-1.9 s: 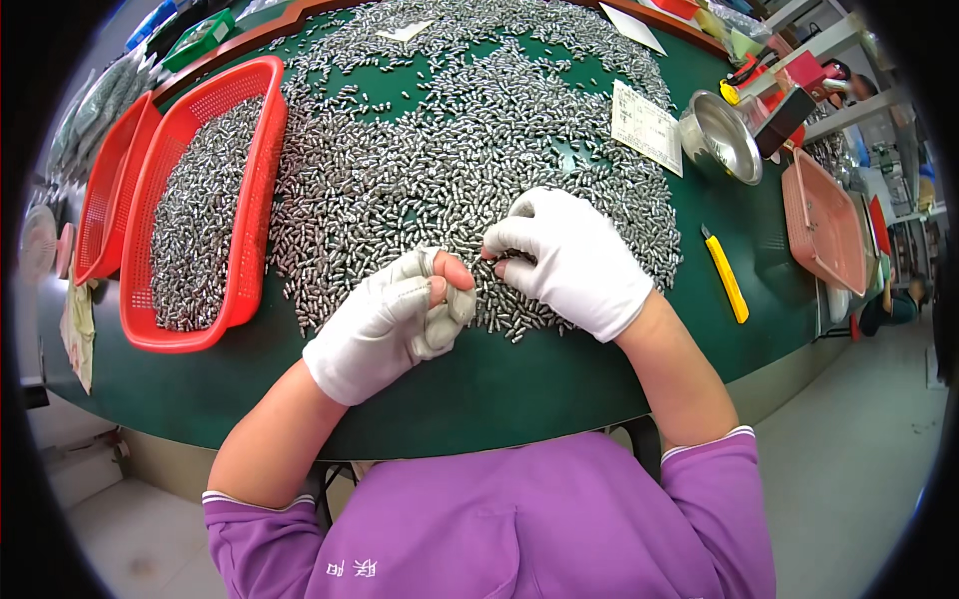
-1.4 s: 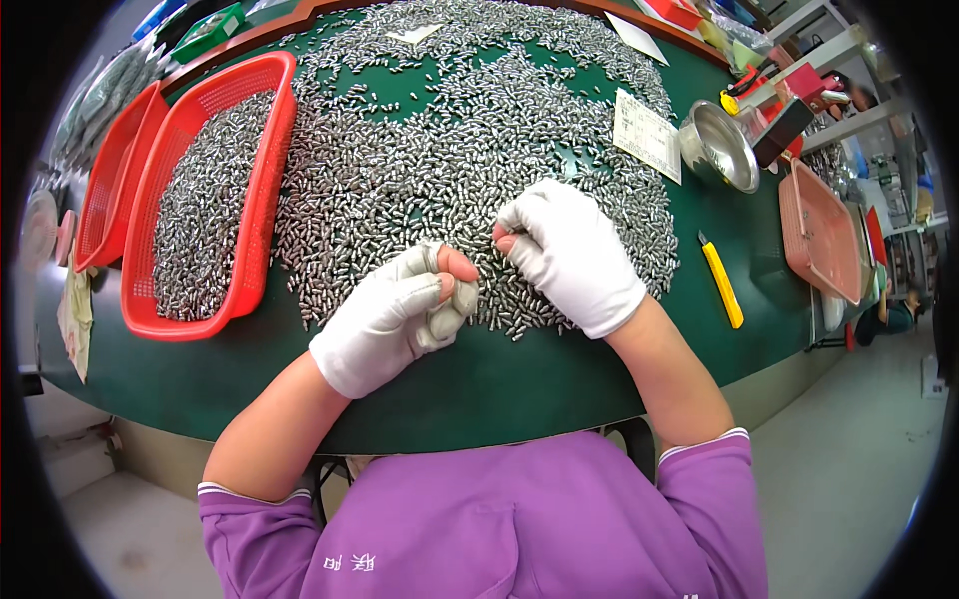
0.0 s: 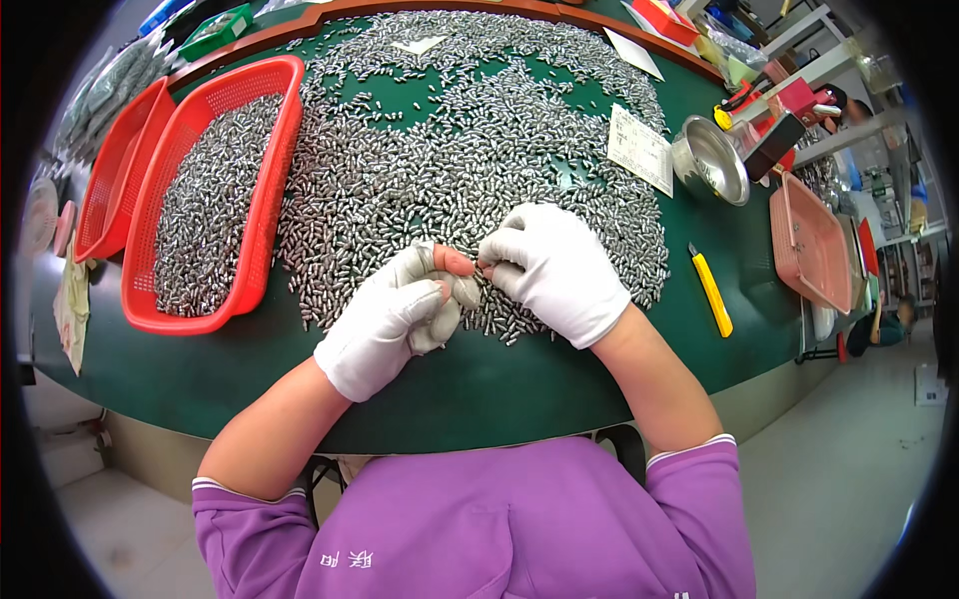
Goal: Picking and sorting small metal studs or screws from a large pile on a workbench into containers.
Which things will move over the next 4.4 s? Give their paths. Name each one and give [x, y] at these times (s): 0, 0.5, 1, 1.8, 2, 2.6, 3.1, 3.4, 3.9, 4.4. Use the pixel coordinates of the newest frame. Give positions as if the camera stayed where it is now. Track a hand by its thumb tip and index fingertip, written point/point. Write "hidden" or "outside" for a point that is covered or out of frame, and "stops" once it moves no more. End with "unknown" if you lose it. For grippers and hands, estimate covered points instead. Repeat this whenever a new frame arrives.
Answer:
handful of small metal studs: [450, 286] [465, 300] [461, 291] [447, 296] [445, 293] [412, 268] [444, 287] [460, 299] [452, 302] [466, 297]
left hand: [449, 284]/[462, 270] [468, 291]/[476, 292] [460, 289]/[472, 295] [456, 286]/[478, 273] [448, 283]/[474, 267] [400, 232]/[441, 235] [429, 245]/[472, 254] [460, 256]/[488, 276] [452, 264]/[476, 288] [482, 286]/[488, 286]
right hand: [494, 271]/[492, 261] [479, 291]/[478, 276] [510, 245]/[510, 231] [511, 243]/[503, 227] [510, 242]/[506, 231] [524, 223]/[510, 214] [553, 255]/[545, 249] [523, 280]/[526, 272] [518, 315]/[517, 301] [505, 290]/[513, 279]

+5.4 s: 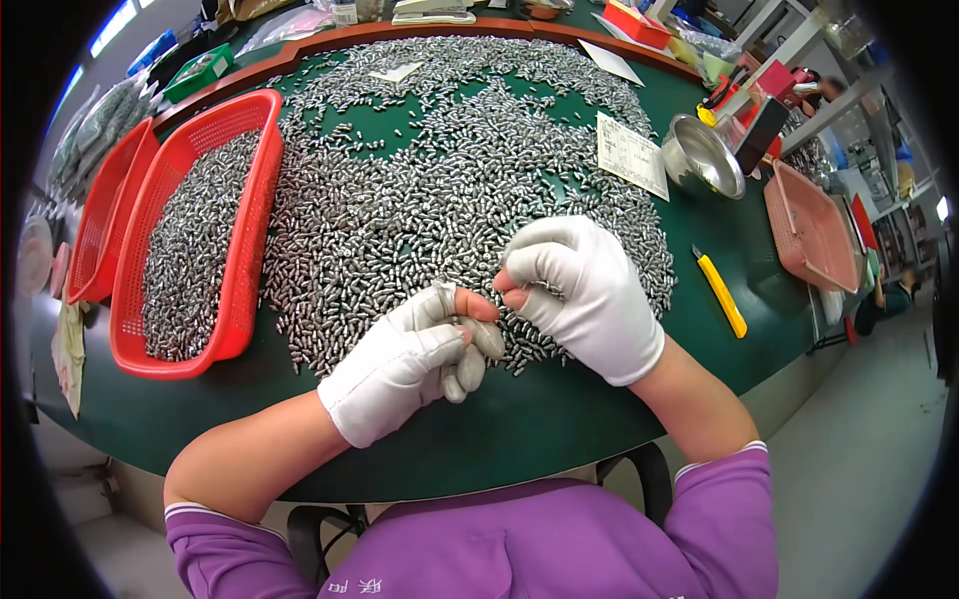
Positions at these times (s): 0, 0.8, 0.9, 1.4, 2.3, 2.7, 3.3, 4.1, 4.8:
left hand: [469, 322]/[489, 315] [463, 300]/[482, 308] [461, 299]/[481, 306] [480, 321]/[484, 316] [463, 301]/[476, 315] [475, 320]/[480, 310] [461, 297]/[480, 314] [474, 318]/[478, 310] [471, 305]/[479, 316]
right hand: [508, 300]/[513, 281] [522, 279]/[518, 264] [522, 279]/[521, 268] [478, 327]/[477, 305] [532, 272]/[537, 260] [495, 312]/[503, 291] [518, 281]/[521, 266] [502, 291]/[509, 276] [530, 270]/[524, 241]

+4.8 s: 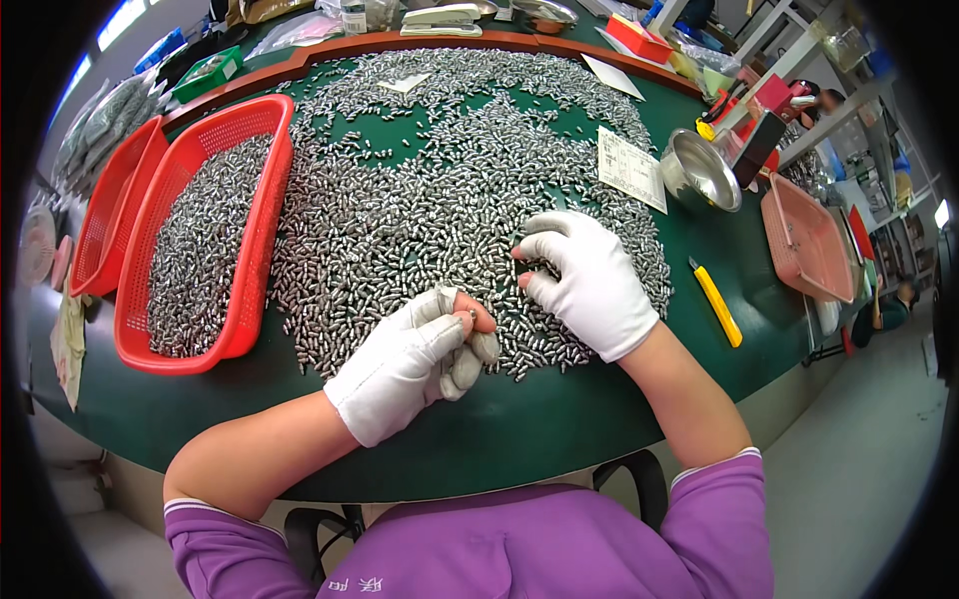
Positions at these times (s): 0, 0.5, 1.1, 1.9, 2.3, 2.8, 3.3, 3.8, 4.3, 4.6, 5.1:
pink plastic basket: [808, 240] [808, 240] [808, 240] [808, 240] [808, 240] [808, 240] [808, 240] [810, 241] [793, 246] stops
steel bowl: [700, 171] [700, 171] [700, 171] [700, 171] [700, 171] [700, 171] [700, 171] [700, 171] [700, 171] [697, 168] [682, 154]
handful of small metal studs: [472, 316] [477, 327] [478, 332] [474, 318] [481, 319] [484, 329] [451, 334] [447, 333] [449, 331] [452, 335] [459, 333]
left hand: [474, 311]/[482, 323] [476, 322]/[480, 326] [484, 328]/[471, 331] [478, 320]/[484, 320] [475, 317]/[485, 321] [478, 322]/[487, 326] [448, 285]/[472, 323] [441, 285]/[471, 320] [444, 285]/[473, 319] [451, 290]/[481, 322] [456, 295]/[483, 324]
right hand: [531, 280]/[525, 251] [497, 323]/[502, 304] [498, 332]/[511, 324] [710, 176]/[708, 171] [828, 344]/[818, 326] [503, 338]/[491, 311] [811, 215]/[814, 216] [794, 268]/[793, 255] [759, 265]/[776, 240] [692, 199]/[695, 183] [651, 180]/[654, 160]

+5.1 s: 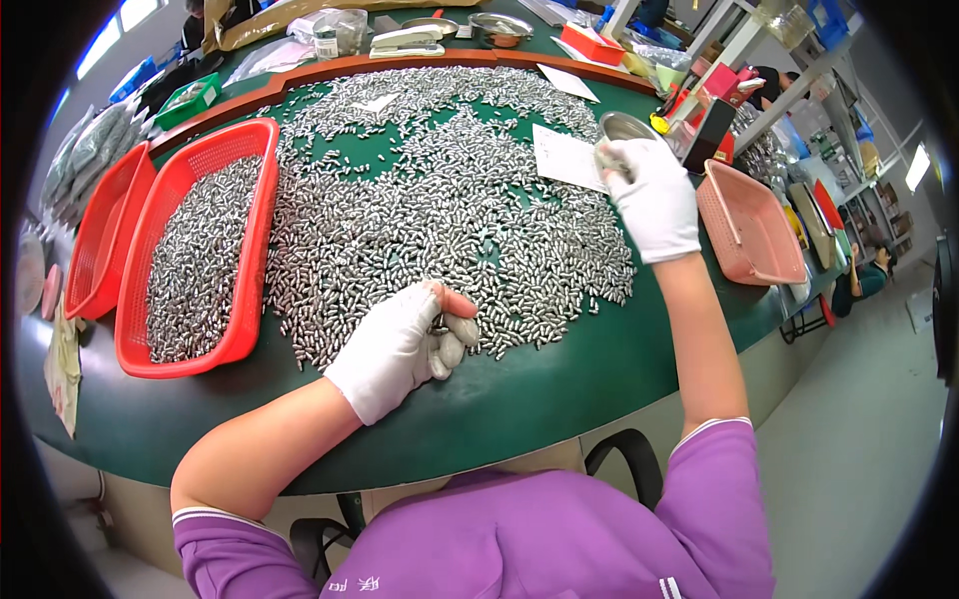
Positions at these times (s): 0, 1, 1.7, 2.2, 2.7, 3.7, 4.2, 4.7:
white paper slip with printing: [569, 159] [541, 133] [471, 107] stops
handful of small metal studs: [439, 322] [444, 325] [443, 325] [431, 323] [431, 322] [447, 312] [455, 310] [446, 303]
left hand: [433, 287]/[460, 312] [441, 288]/[473, 317] [443, 289]/[475, 317] [431, 284]/[459, 309] [425, 283]/[458, 310] [452, 310]/[460, 310] [456, 310]/[454, 303] [447, 299]/[449, 305]
right hand: [604, 172]/[605, 153] [547, 146]/[551, 148] [506, 128]/[506, 118] [535, 262]/[538, 256] [510, 257]/[511, 248] [482, 268]/[478, 259] [467, 314]/[453, 293] [469, 295]/[472, 278]

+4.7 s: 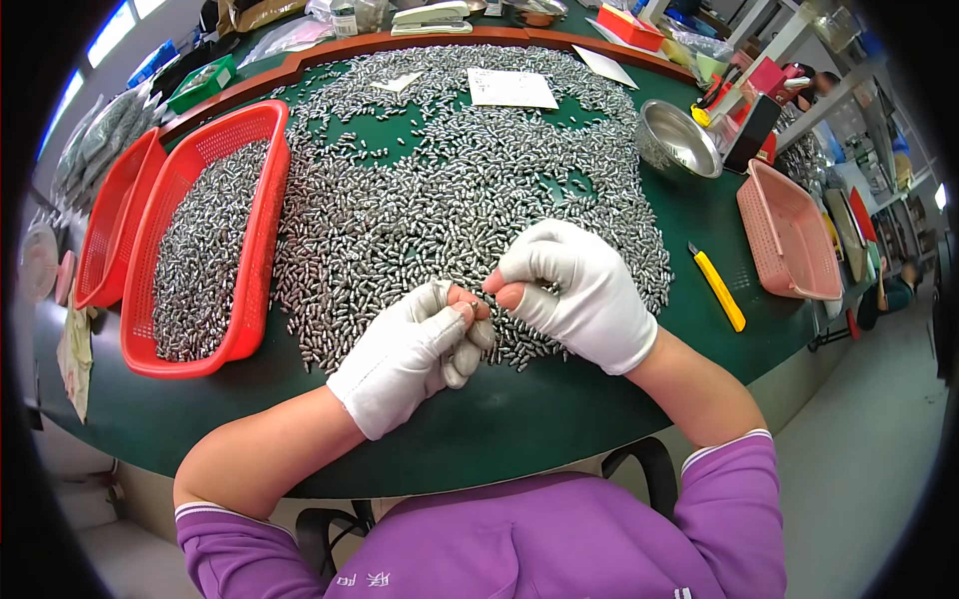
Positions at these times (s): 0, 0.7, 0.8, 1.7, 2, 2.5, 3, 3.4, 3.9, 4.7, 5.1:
handful of small metal studs: [469, 307] [457, 312] [457, 312] [476, 314] [469, 306] [459, 315] [475, 318] [466, 309] [466, 309] [447, 328] [460, 310]
left hand: [471, 304]/[473, 308] [464, 312]/[471, 300] [462, 312]/[470, 299] [477, 310]/[480, 310] [471, 304]/[479, 311] [471, 322]/[484, 297] [476, 310]/[482, 308] [469, 299]/[483, 311] [467, 301]/[483, 307] [448, 285]/[470, 308] [470, 306]/[479, 297]
right hand: [495, 301]/[499, 281] [528, 266]/[528, 258] [527, 267]/[527, 259] [492, 296]/[491, 287] [523, 256]/[518, 250] [516, 281]/[521, 273] [486, 313]/[481, 299] [522, 263]/[515, 242] [518, 270]/[522, 259] [511, 270]/[517, 258] [498, 284]/[505, 272]

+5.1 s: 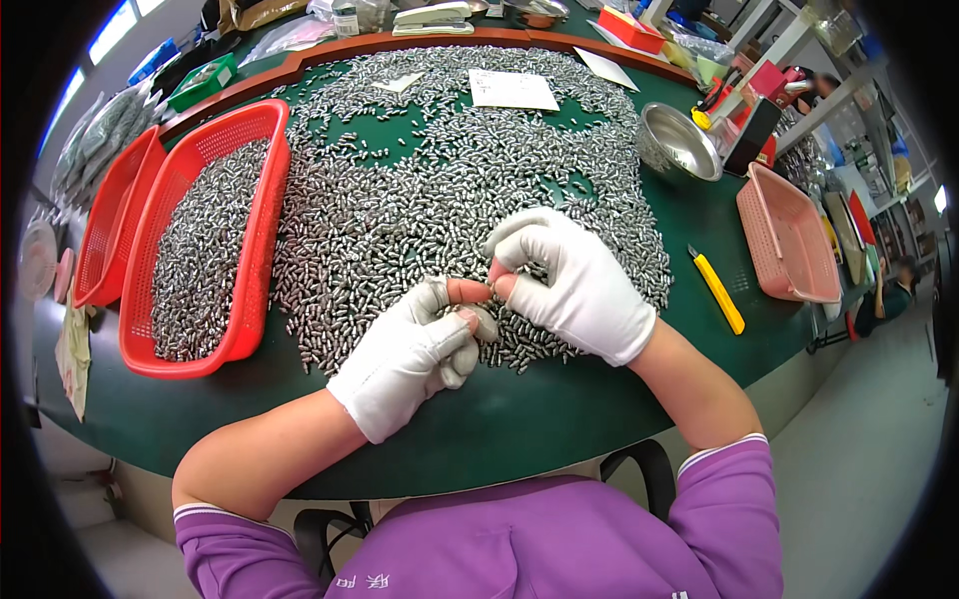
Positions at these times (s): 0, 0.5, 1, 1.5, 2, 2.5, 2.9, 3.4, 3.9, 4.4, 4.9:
right hand: [502, 286]/[508, 274] [516, 276]/[515, 263] [513, 279]/[518, 267] [499, 291]/[501, 284] [523, 261]/[516, 248] [498, 314]/[506, 297] [513, 294]/[522, 278] [502, 308]/[513, 296] [496, 311]/[503, 303] stops

